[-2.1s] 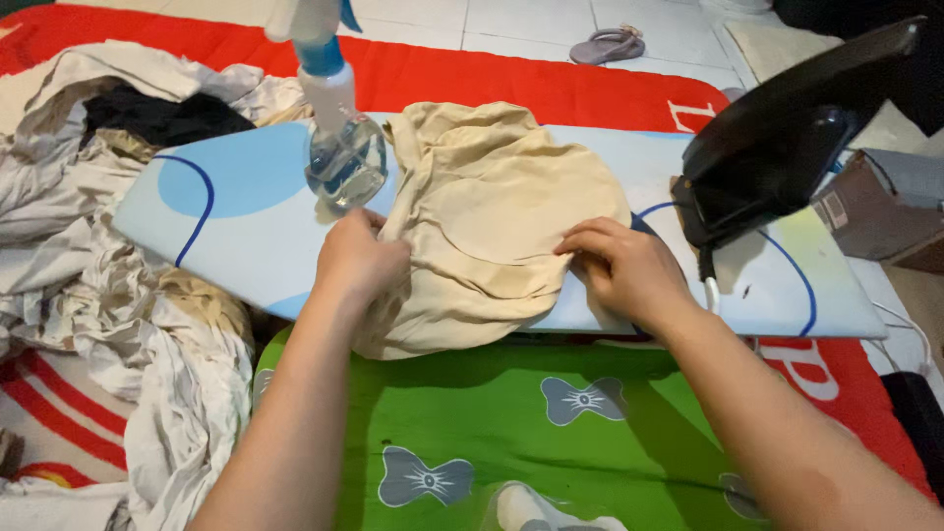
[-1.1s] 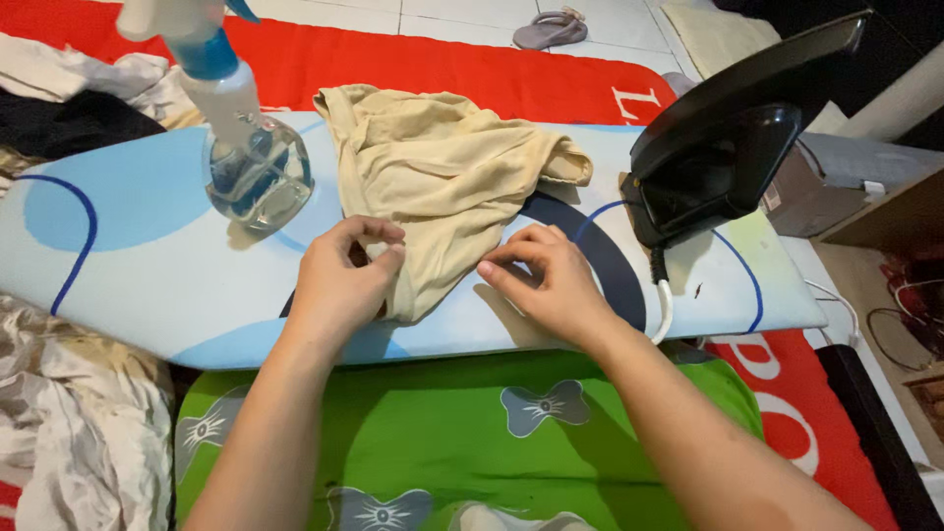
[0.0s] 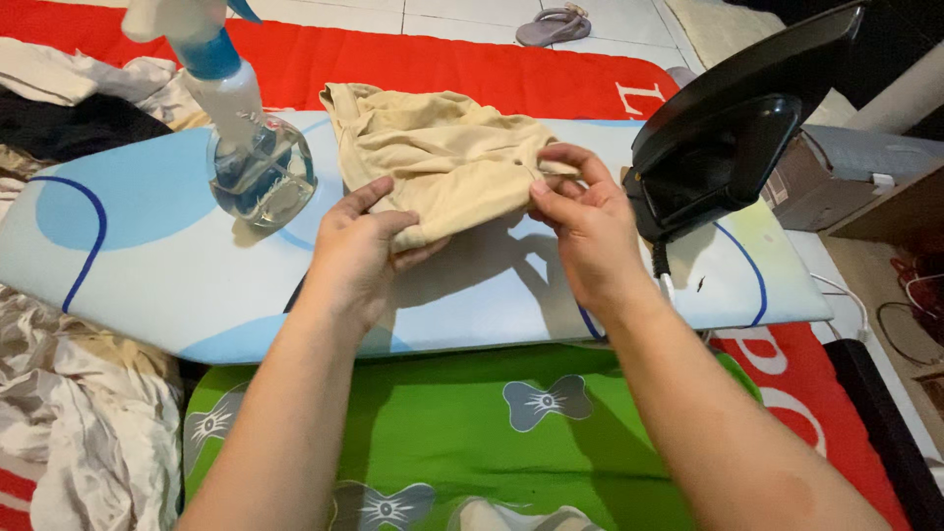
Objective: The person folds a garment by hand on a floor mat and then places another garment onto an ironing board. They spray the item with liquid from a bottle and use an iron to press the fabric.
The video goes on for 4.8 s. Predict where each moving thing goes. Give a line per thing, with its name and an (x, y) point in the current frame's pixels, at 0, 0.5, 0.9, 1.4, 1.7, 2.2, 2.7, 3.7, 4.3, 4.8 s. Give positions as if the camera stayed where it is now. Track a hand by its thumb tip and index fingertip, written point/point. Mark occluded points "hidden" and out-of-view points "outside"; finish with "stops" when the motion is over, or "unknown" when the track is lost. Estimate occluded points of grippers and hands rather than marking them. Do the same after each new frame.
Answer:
beige underwear garment: (440, 162) (444, 169) (463, 85) (457, 174) (454, 171) (455, 162) (447, 163) (447, 186) (447, 186) (427, 174)
black clothes iron: (733, 130) (733, 130) (733, 130) (733, 130) (733, 130) (733, 130) (733, 130) (782, 129) (696, 136) (559, 255)
left hand: (411, 212)/(396, 180) (404, 236)/(398, 205) (401, 81)/outside (412, 221)/(411, 192) (414, 236)/(409, 198) (484, 241)/(443, 189) (548, 243)/(519, 189) (650, 239)/(664, 182) (615, 222)/(622, 168) (408, 219)/(368, 211)
right hand: (537, 187)/(544, 153) (520, 236)/(527, 226) (538, 106)/(537, 73) (536, 236)/(532, 234) (537, 243)/(525, 226) (487, 240)/(476, 204) (562, 250)/(564, 226) (669, 196)/(689, 185) (674, 123)/(683, 122) (538, 157)/(565, 176)

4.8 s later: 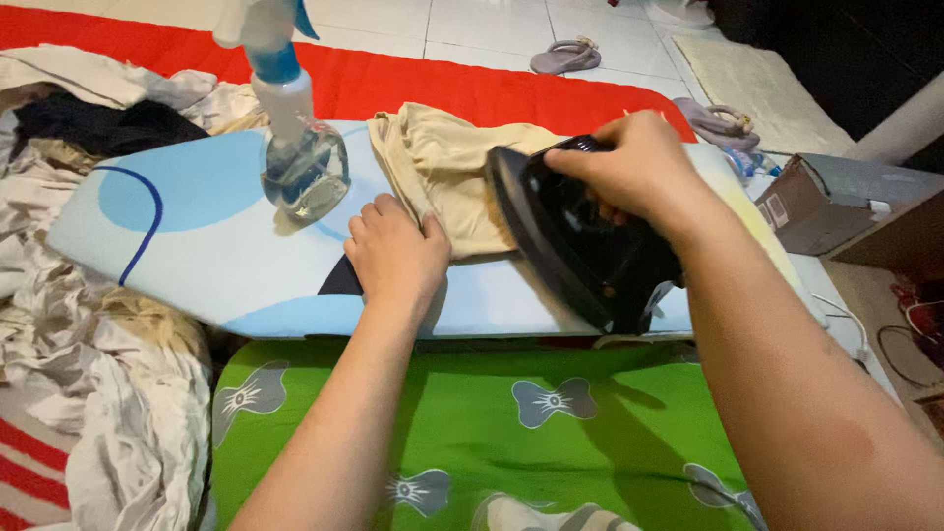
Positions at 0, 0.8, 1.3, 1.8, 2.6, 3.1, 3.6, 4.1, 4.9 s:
beige underwear garment: (450, 174) (439, 159) (448, 147) (435, 147) (433, 147) (427, 149) (446, 156) stops
black clothes iron: (583, 236) (516, 266) (515, 242) (508, 241) (510, 242) (498, 244) (523, 263) stops
left hand: (431, 216)/(392, 208) (422, 233)/(414, 244) stops
right hand: (557, 159)/(582, 178) (476, 205)/(489, 191) (467, 182)/(481, 171) (460, 173)/(475, 162) (467, 181)/(479, 169) (460, 179)/(471, 166) (473, 202)/(484, 188) (466, 194)/(479, 186) (469, 209)/(486, 194)

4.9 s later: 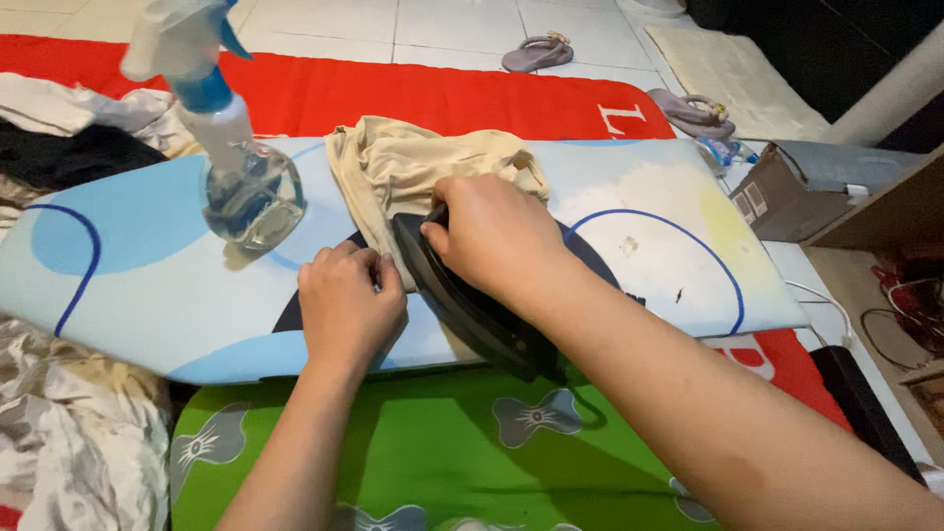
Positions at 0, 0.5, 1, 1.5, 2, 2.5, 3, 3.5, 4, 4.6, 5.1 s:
beige underwear garment: (410, 171) (401, 169) (409, 172) (408, 175) (399, 170) (410, 187) (410, 200) (421, 203) stops
black clothes iron: (479, 292) (474, 277) (484, 284) (487, 292) (480, 280) (520, 284) (527, 279) (544, 263) (559, 260) stops
left hand: (389, 260)/(382, 272) (386, 261)/(380, 272) (387, 264)/(380, 275) (388, 262)/(381, 276) (387, 262)/(381, 277) (387, 262)/(380, 277) (384, 266)/(376, 281) (390, 266)/(382, 283) (387, 270)/(378, 284) (407, 265)/(354, 246) (399, 255)/(370, 248)
right hand: (431, 231)/(449, 213) (420, 215)/(438, 196) (430, 220)/(445, 198) (433, 235)/(448, 215) (434, 218)/(450, 194) (469, 222)/(489, 196) (472, 219)/(489, 194) (509, 185)/(534, 174) (519, 183)/(549, 171) (521, 194)/(549, 186) (519, 196)/(544, 183)

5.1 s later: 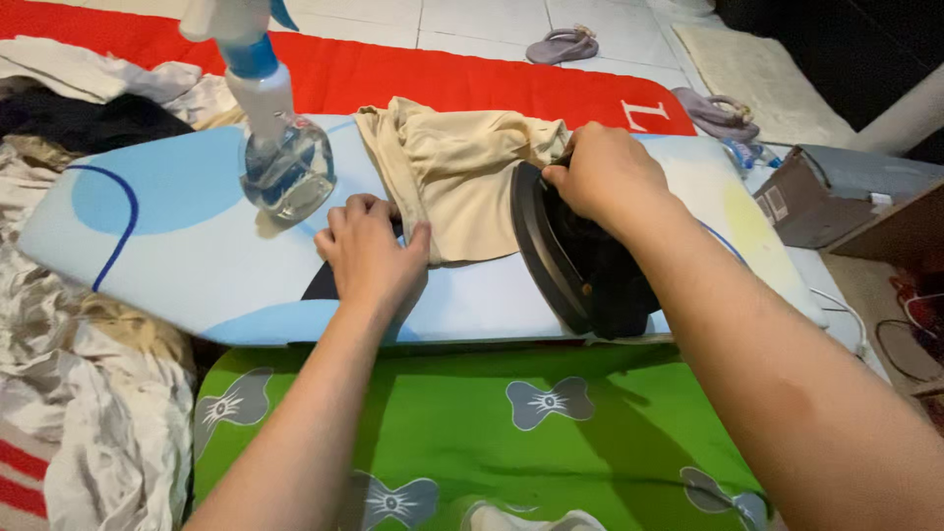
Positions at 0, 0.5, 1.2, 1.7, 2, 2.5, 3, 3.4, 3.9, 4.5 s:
beige underwear garment: (454, 177) (456, 172) (459, 172) (458, 177) (452, 177) (442, 176) (439, 175) (443, 172) (409, 151) (410, 150)
black clothes iron: (583, 248) (584, 234) (590, 232) (583, 228) (575, 256) (571, 237) (558, 237) (566, 261) (493, 236) (494, 239)
left hand: (426, 229)/(398, 221) (423, 223)/(401, 226) (419, 225)/(398, 227) (420, 228)/(395, 222) (414, 227)/(392, 223) (415, 225)/(394, 225) (414, 221)/(398, 232) (408, 219)/(398, 230) stops
right hand: (548, 177)/(573, 165) (553, 157)/(591, 142) (560, 163)/(597, 150) (552, 159)/(582, 143) (539, 183)/(567, 161) (534, 163)/(566, 148) (523, 169)/(555, 156) (523, 195)/(544, 170) (444, 177)/(466, 153) (445, 178)/(467, 154)

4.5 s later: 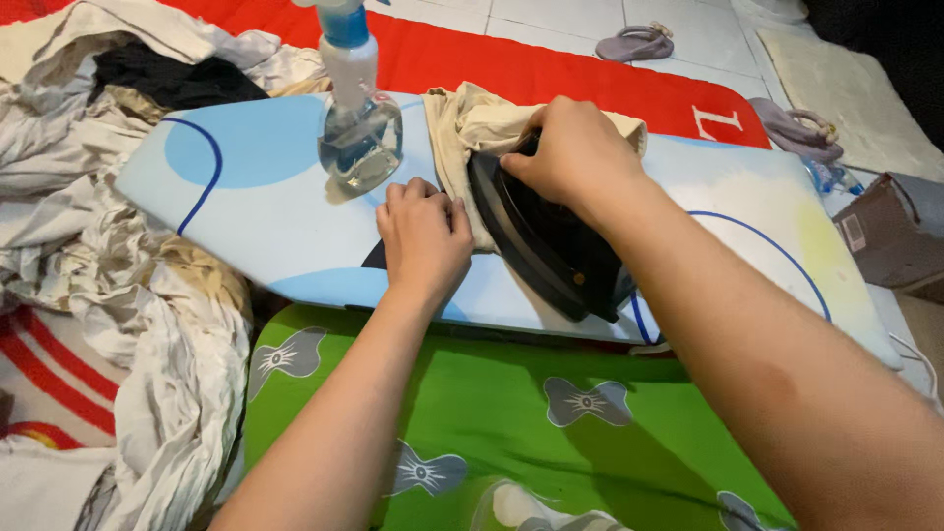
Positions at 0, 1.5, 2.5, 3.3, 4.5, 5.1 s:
beige underwear garment: (475, 133) (526, 166) (521, 169) (522, 200) (513, 198) (502, 211)
black clothes iron: (549, 229) (762, 122) (768, 135) (768, 135) (719, 108) (607, 204)
left hand: (461, 203)/(454, 213) (473, 210)/(451, 217) (452, 191)/(442, 213) (436, 212)/(435, 176) (571, 201)/(537, 149) (442, 191)/(403, 192)
right hand: (508, 163)/(531, 142) (763, 156)/(770, 151) (583, 252)/(566, 228) (540, 250)/(551, 194) (723, 136)/(746, 112) (559, 187)/(598, 142)

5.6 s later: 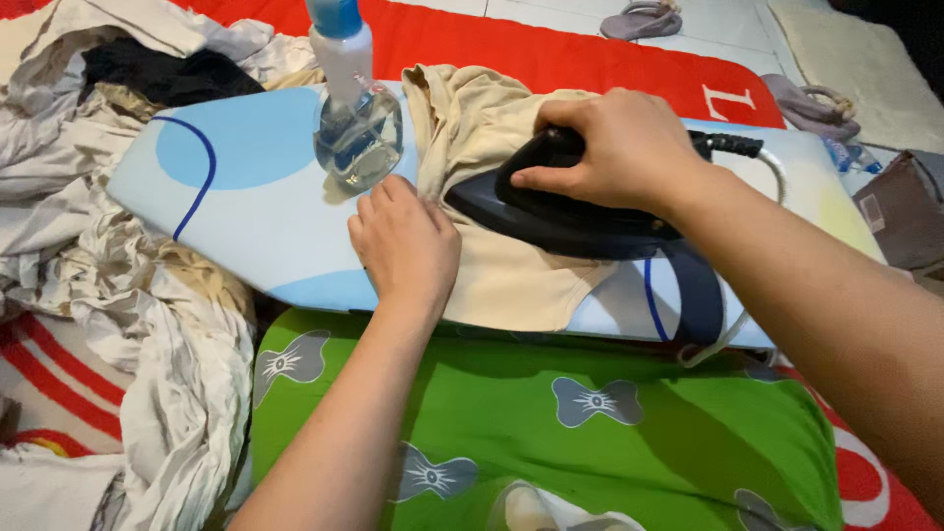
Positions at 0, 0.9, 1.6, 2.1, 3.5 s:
black clothes iron: (568, 199) (581, 193) stops
right hand: (521, 185)/(549, 141) (525, 176)/(559, 127) (532, 155)/(569, 113) (536, 166)/(576, 129) (531, 166)/(570, 118)

